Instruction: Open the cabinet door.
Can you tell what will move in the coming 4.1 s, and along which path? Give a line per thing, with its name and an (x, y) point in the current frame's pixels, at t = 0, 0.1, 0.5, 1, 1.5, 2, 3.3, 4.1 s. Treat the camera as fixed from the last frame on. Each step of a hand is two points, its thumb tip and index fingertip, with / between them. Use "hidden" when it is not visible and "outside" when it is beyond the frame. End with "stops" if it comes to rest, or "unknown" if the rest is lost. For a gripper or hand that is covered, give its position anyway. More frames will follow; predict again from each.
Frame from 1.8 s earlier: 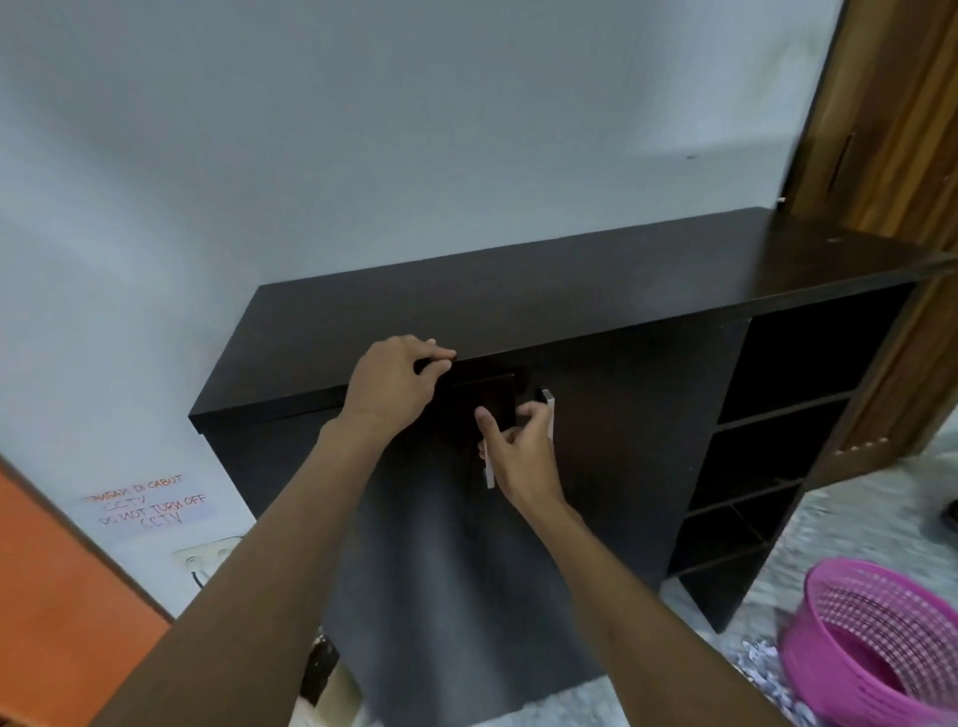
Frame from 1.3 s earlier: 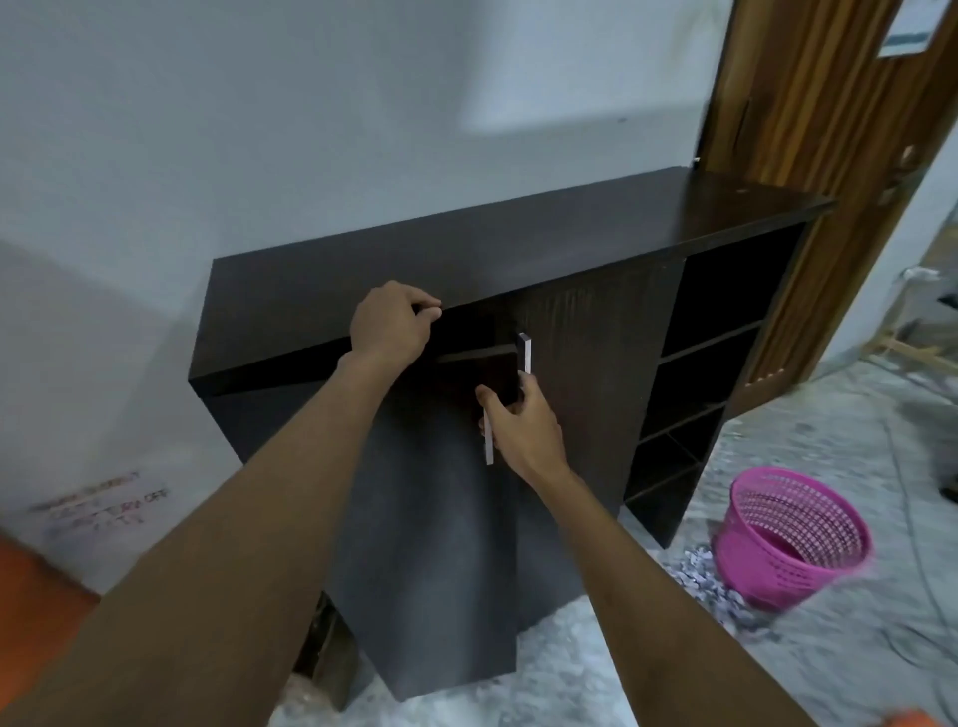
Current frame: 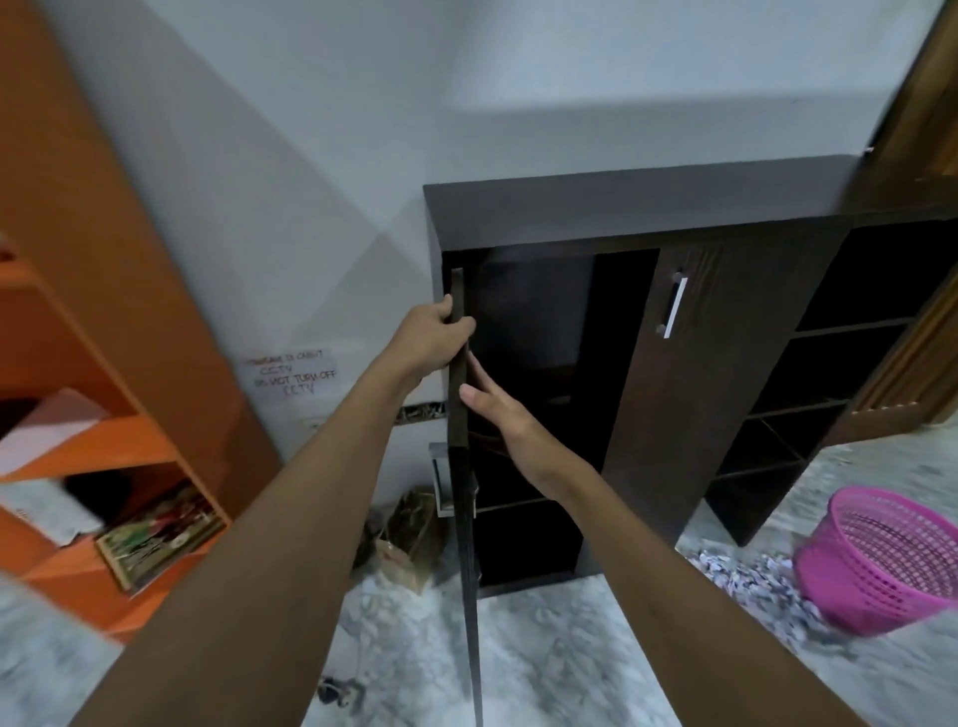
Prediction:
dark cabinet door with silver handle: (463, 480) (457, 481) (464, 472) (483, 324) stops
dark cabinet door with silver handle: (704, 390) (704, 390) (704, 390) (704, 390) (698, 376) (708, 394) (830, 443) (761, 472)
left hand: (472, 320)/(458, 310) (471, 321)/(458, 307) (494, 313)/(479, 293) (665, 243)/(656, 218) (679, 232)/(666, 222) (679, 227)/(671, 222) (773, 247)/(756, 217) (877, 333)/(868, 327)
right hand: (451, 393)/(460, 355) (453, 392)/(460, 355) (515, 373)/(502, 357) (711, 314)/(699, 308) (678, 273)/(677, 280) (711, 294)/(717, 307) (956, 328)/outside outside

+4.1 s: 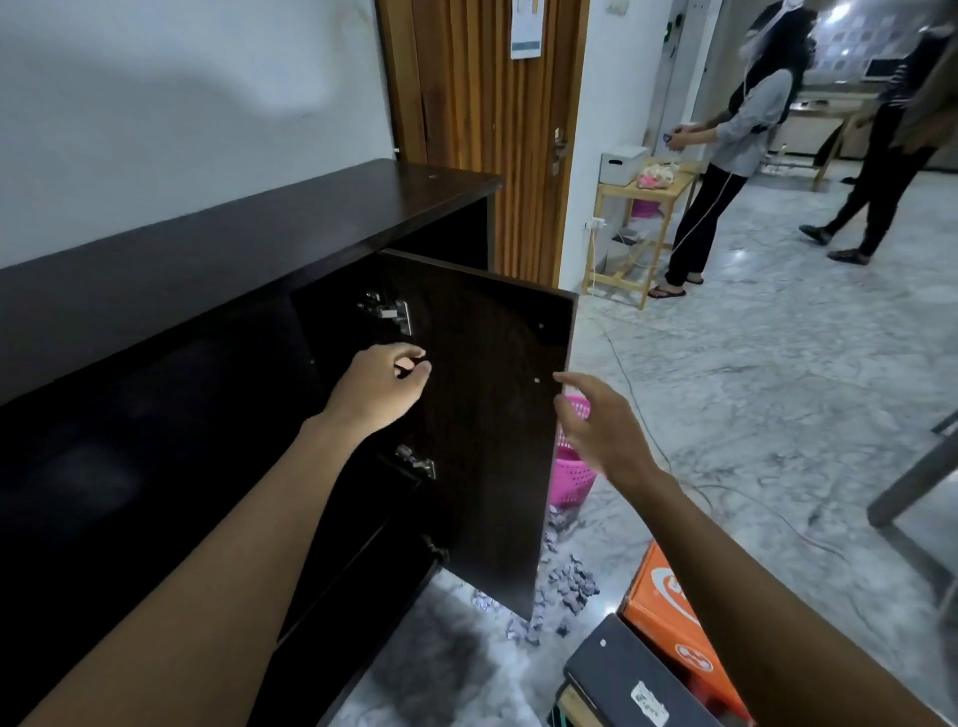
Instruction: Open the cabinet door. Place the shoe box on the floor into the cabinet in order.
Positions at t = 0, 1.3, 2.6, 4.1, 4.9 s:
black Onitsuka Tiger shoe box: (636, 690) outside (397, 709) (313, 700) (293, 676)
left hand: (431, 362)/(427, 351) (598, 682)/(570, 648) (336, 693)/(326, 703) outside/(281, 711) (296, 697)/(268, 675)
right hand: (556, 398)/(553, 373) outside (427, 683)/(445, 629) (345, 680)/(349, 644) (328, 644)/(323, 628)

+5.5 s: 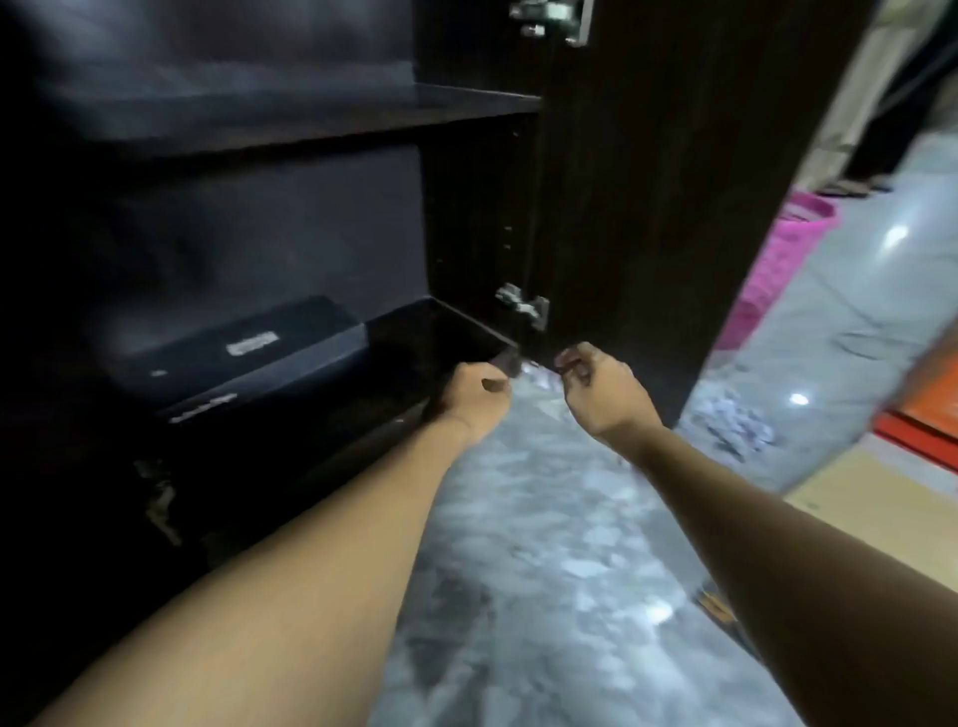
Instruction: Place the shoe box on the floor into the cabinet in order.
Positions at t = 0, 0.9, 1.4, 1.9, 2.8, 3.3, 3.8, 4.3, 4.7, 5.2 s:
tan shoe box with diamond logo: (883, 510) outside (924, 569) (782, 493) (285, 310) (247, 311) (238, 297) stops
left hand: (500, 391)/(507, 392) (829, 517)/(789, 483) (730, 491)/(715, 502) (619, 442)/(614, 456) (201, 337)/(179, 377) (178, 361)/(124, 395) (278, 384)/(232, 334) (248, 371)/(210, 331) (298, 319)/(300, 310) (593, 352)/(602, 349)
right hand: (569, 373)/(556, 368) (946, 566)/outside outside (830, 513)/(895, 520) (372, 304)/(412, 298) (324, 309)/(365, 303) (315, 328)/(344, 293) (302, 326)/(316, 300) (371, 300)/(362, 300) (686, 395)/(662, 384)

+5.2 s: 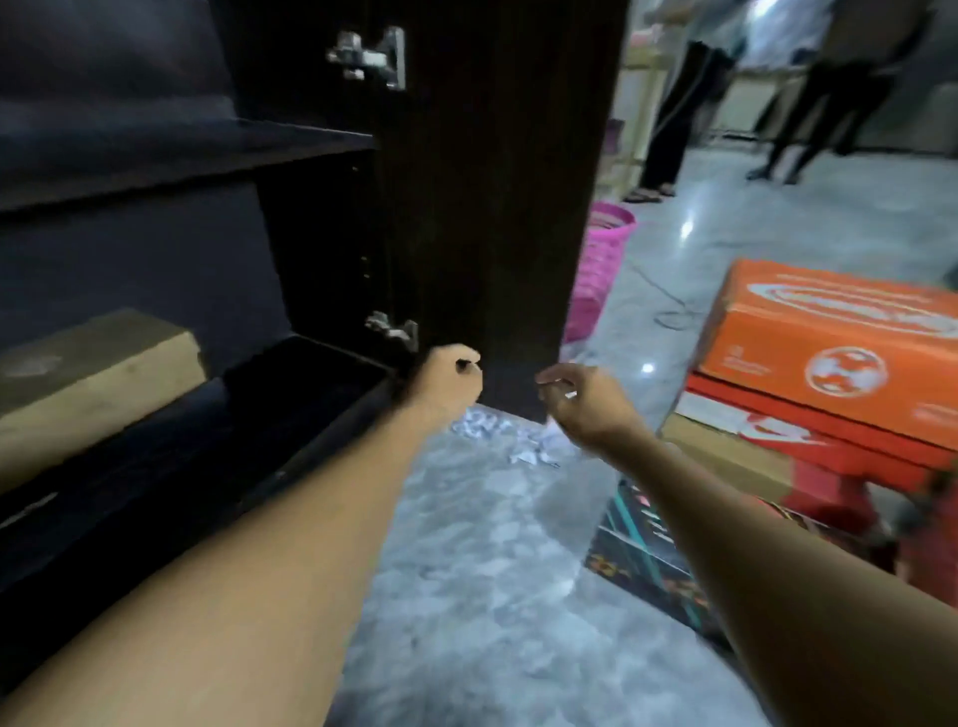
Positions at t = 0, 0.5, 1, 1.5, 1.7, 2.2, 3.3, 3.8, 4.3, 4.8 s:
black patterned Foamies shoe box: (659, 555) (744, 558) (724, 562) (631, 570) (604, 538) (413, 370) (69, 310) (63, 315) (53, 310) (39, 333)
left hand: (468, 370)/(476, 365) (689, 509)/(661, 492) (632, 525)/(599, 513) (542, 557)/(525, 553) (521, 536)/(504, 532) (310, 384)/(271, 399) outside (81, 408)/outside (80, 398)/outside (229, 330)/(250, 334)
right hand: (550, 394)/(530, 388) (769, 553)/(777, 547) (763, 572)/(818, 582) (726, 584)/(741, 585) (687, 551)/(712, 540) (490, 399)/(537, 361) (181, 329)/(208, 266) (163, 342)/(158, 278) (121, 351)/(125, 283) (312, 321)/(277, 312)

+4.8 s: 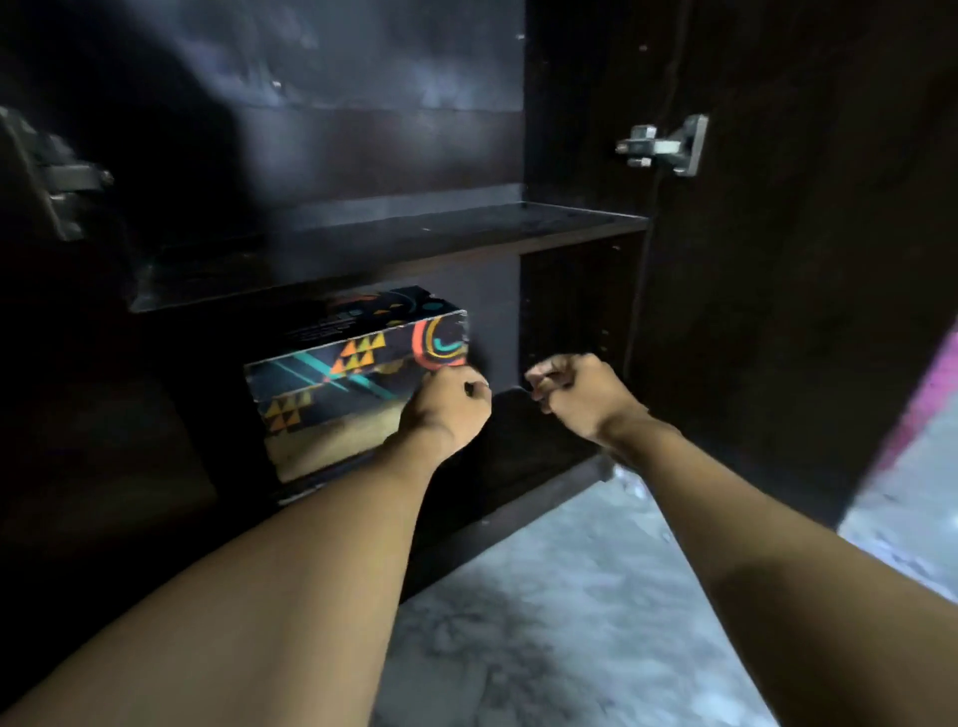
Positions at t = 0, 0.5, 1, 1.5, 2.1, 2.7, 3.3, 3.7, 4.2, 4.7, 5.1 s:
red GoWalk 4 shoe box: hidden hidden hidden hidden outside (720, 475) (631, 415) (573, 435) (561, 426) (531, 405) (532, 405)
left hand: (476, 391)/(490, 397) outside unknown
right hand: (548, 398)/(519, 383) outside unknown

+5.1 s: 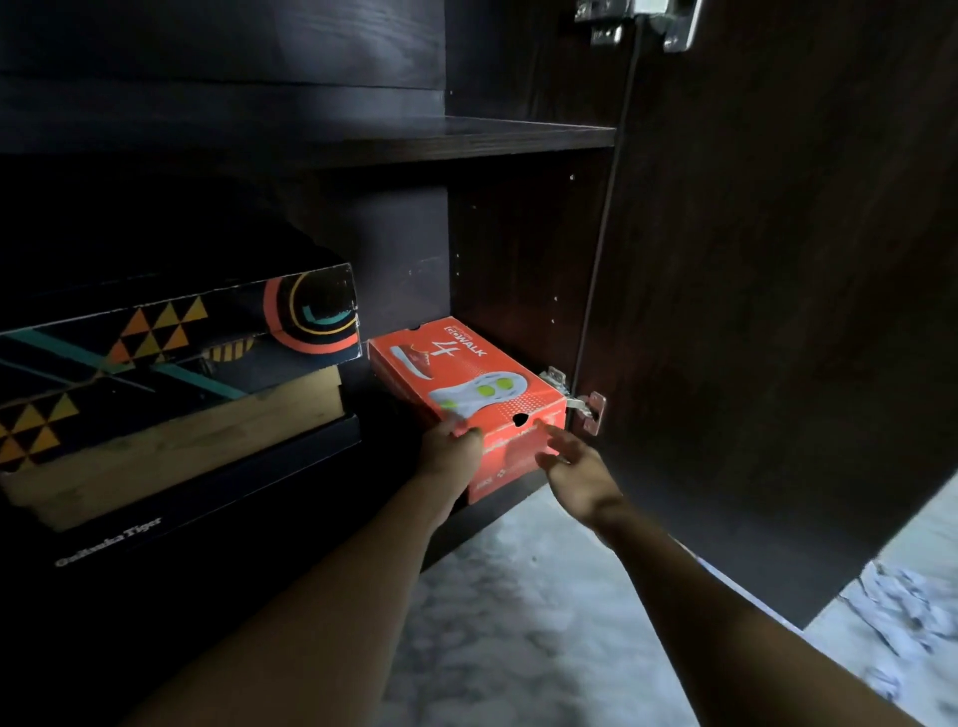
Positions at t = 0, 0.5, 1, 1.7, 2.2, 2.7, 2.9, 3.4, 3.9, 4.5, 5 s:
red GoWalk 4 shoe box: (467, 390) (445, 395) stops
white Skechers ArchFit shoe box: hidden hidden hidden hidden hidden outside outside (664, 424) (540, 386) (530, 354) (480, 319)
left hand: (479, 426)/(471, 417) (729, 479)/(739, 477) outside unknown
right hand: (538, 458)/(530, 428) (850, 517)/(822, 520) unknown

